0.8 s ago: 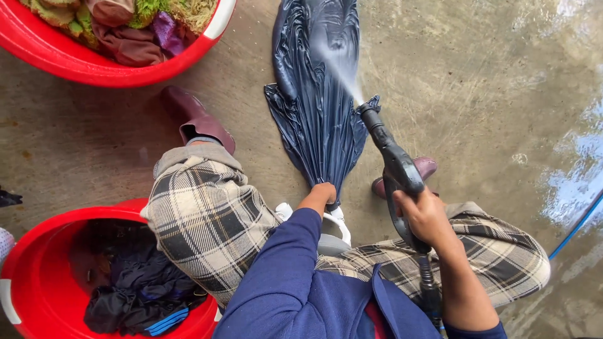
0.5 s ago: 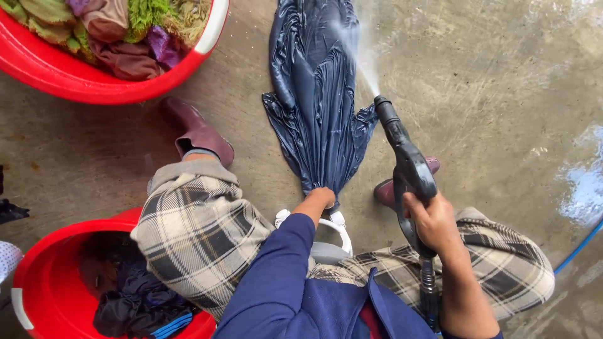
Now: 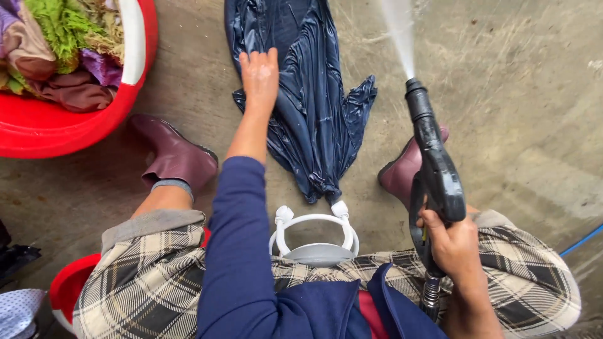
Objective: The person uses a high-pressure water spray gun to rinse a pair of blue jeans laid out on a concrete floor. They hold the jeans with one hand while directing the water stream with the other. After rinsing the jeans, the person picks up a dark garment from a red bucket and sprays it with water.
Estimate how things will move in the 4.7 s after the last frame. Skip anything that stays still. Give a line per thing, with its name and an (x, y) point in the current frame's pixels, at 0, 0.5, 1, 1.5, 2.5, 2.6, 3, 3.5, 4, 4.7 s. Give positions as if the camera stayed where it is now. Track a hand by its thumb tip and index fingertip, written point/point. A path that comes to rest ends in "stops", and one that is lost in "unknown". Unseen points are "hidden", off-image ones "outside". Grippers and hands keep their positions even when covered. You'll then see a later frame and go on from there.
wet dark blue garment: (297, 89) (295, 85) (295, 92) (298, 92) (291, 102) (299, 103) (285, 81) (285, 86) (278, 81) (282, 87)
black pressure spray gun: (439, 174) (437, 175) (437, 172) (437, 175) (383, 180) (400, 176) (397, 185) (345, 197) (348, 226) (351, 219)
left hand: (268, 60)/(273, 60) (286, 83)/(274, 72) (298, 99)/(288, 93) (301, 115)/(324, 106) (304, 92)/(306, 96) (281, 40)/(283, 45) (333, 129)/(333, 110) (324, 164)/(328, 155) (330, 167)/(329, 167) (336, 169)/(336, 171)
right hand: (426, 211)/(420, 220) (425, 213)/(422, 228) (425, 212)/(419, 217) (426, 215)/(420, 213) (381, 224)/(389, 207) (394, 219)/(403, 206) (389, 227)/(400, 205) (346, 234)/(356, 208) (347, 263)/(360, 238) (348, 253)/(361, 237)

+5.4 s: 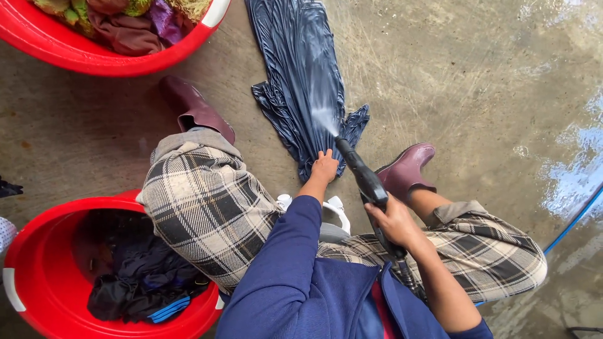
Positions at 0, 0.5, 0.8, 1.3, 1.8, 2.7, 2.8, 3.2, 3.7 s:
wet dark blue garment: (303, 87) (299, 87) (302, 84) (292, 86) (296, 89) (302, 104) (302, 107) (301, 99) (303, 90)
black pressure spray gun: (367, 181) (366, 140) (344, 173) (351, 131) (378, 132) (383, 140) (374, 143) (350, 145) (339, 143)
left hand: (333, 165)/(336, 168) (331, 167)/(333, 171) (335, 168)/(334, 163) (331, 172)/(330, 167) (331, 171)/(335, 177) (280, 107)/(286, 100) (285, 115)/(293, 107) (293, 113)/(300, 105) (305, 107)/(287, 92)
right hand: (367, 205)/(377, 208) (363, 170)/(375, 167) (343, 197)/(356, 198) (347, 154)/(357, 160) (375, 156)/(384, 163) (383, 169)/(388, 162) (374, 173)/(379, 163) (352, 174)/(357, 161) (342, 170)/(348, 155)

